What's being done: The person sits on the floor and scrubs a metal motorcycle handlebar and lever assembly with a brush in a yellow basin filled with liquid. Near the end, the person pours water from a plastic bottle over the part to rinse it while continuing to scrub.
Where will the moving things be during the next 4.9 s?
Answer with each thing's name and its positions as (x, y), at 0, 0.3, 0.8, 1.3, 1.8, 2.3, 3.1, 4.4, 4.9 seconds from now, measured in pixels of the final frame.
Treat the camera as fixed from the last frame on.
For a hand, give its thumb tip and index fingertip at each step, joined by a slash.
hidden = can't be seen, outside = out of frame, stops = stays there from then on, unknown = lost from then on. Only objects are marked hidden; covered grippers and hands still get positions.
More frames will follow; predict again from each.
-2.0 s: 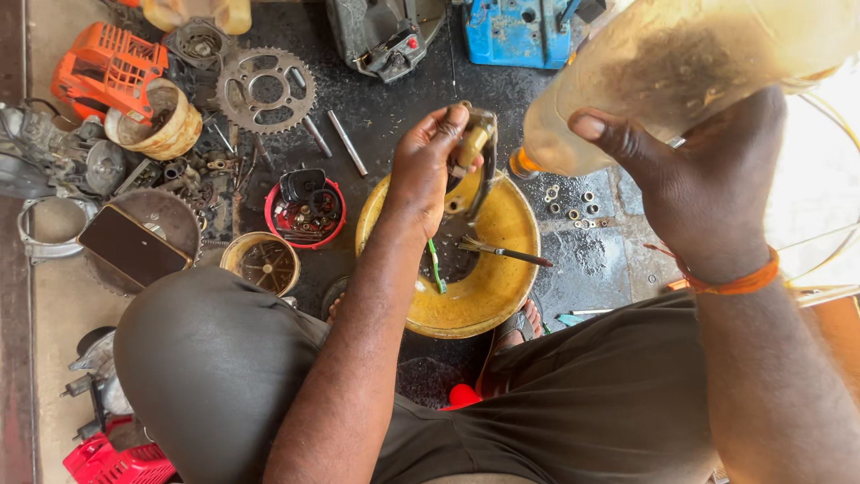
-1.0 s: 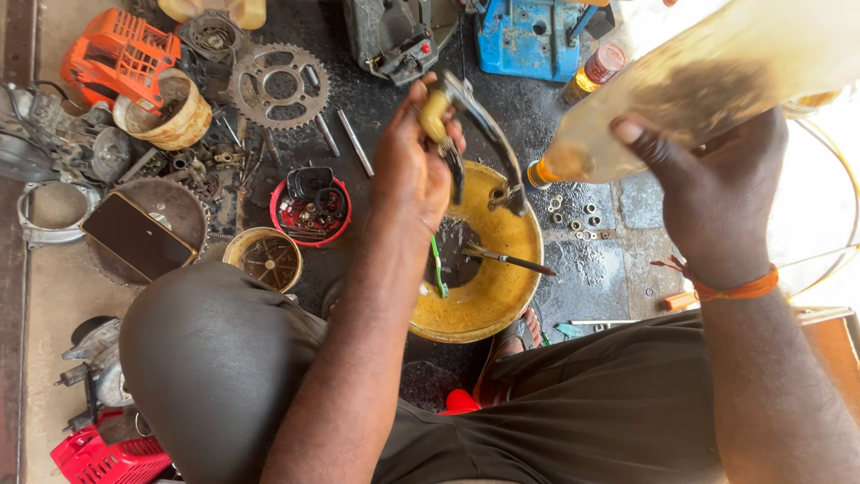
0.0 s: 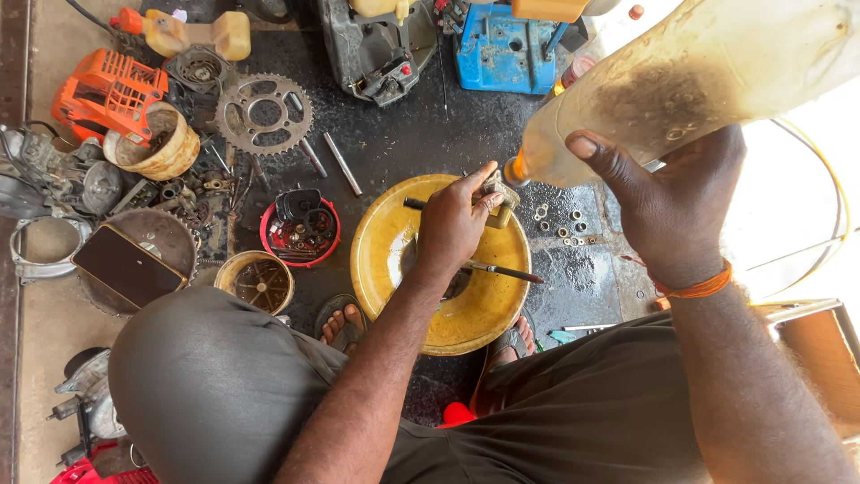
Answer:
metal engine part with black hoses: (492, 198) (475, 182) (506, 68) (330, 66) (424, 168) (324, 10) (326, 24) (454, 219) (454, 219)
large plastic bottle with blue cap: (679, 87) (688, 91) (728, 73) (727, 73) (693, 92) (714, 70) (692, 66) (646, 129) (621, 129)
left hand: (498, 195)/(493, 161) (474, 168)/(483, 137) (499, 74)/outside (316, 70)/(317, 33) (436, 176)/(453, 206) outside/(396, 5) (333, 21)/(354, 15) (419, 179)/(434, 188) (424, 185)/(432, 191)
right hand: (573, 142)/(631, 88) (595, 128)/(657, 80) (804, 40)/(707, 45) (808, 50)/(707, 41) (744, 61)/(676, 54) (768, 43)/(697, 38) (728, 44)/(672, 40) (556, 199)/(587, 153) (540, 208)/(560, 168)

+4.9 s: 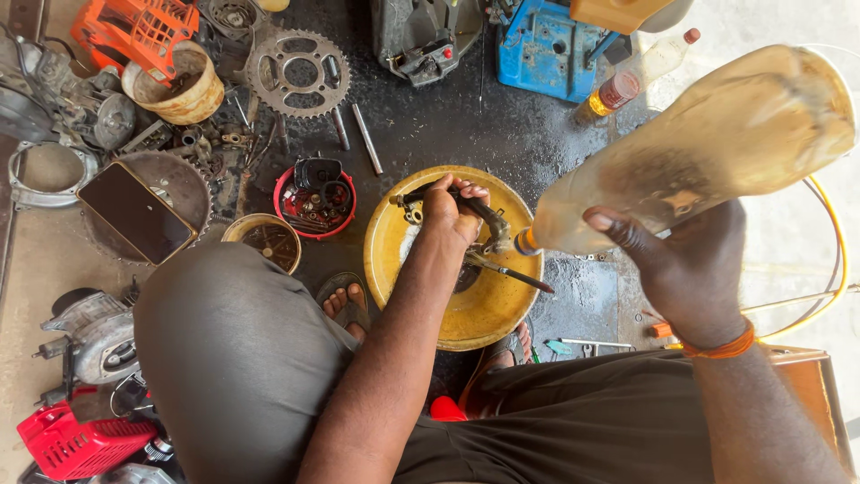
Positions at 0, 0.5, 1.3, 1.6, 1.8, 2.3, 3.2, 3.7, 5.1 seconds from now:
metal engine part with black hoses: (473, 212) (483, 200) (547, 204) (552, 211) (550, 230) (552, 200) (539, 211) (554, 200) (520, 214)
large plastic bottle with blue cap: (692, 155) (714, 137) (752, 140) (776, 137) (768, 139) (792, 138) (791, 142) (761, 141) (752, 138)
left hand: (448, 173)/(456, 181) (476, 176)/(504, 206) (552, 218)/(557, 208) (562, 223)/(559, 202) (545, 192)/(562, 219) (567, 218)/(559, 219) (582, 251)/(576, 202) (582, 224)/(559, 195) (477, 157)/(532, 178)
right hand: (589, 220)/(615, 183) (616, 183)/(660, 152) (670, 167)/(734, 138) (717, 160)/(788, 115) (706, 157)/(781, 115) (772, 153)/(793, 135) (743, 165)/(812, 127) (726, 169)/(793, 120) (692, 160)/(770, 125)

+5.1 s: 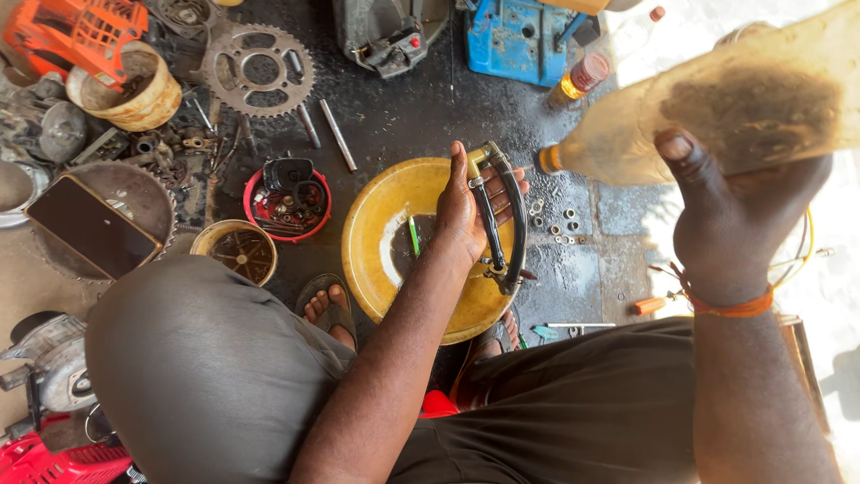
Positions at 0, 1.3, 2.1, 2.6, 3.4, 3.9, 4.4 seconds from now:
metal engine part with black hoses: (497, 202) (498, 209) (533, 213) (533, 224) (474, 144) (473, 148) (467, 141)
large plastic bottle with blue cap: (719, 110) (702, 95) (758, 108) (757, 116) outside (776, 237) (673, 300)
left hand: (449, 146)/(507, 165) (488, 156)/(507, 170) (541, 249)/(530, 216) (535, 263)/(534, 233) (492, 144)/(490, 136) (490, 154)/(484, 146) (481, 145)/(477, 137)
right hand: (660, 136)/(735, 95) (608, 141)/(668, 90) (712, 135)/(783, 82) (708, 137)/(766, 100) outside/(820, 172) unknown

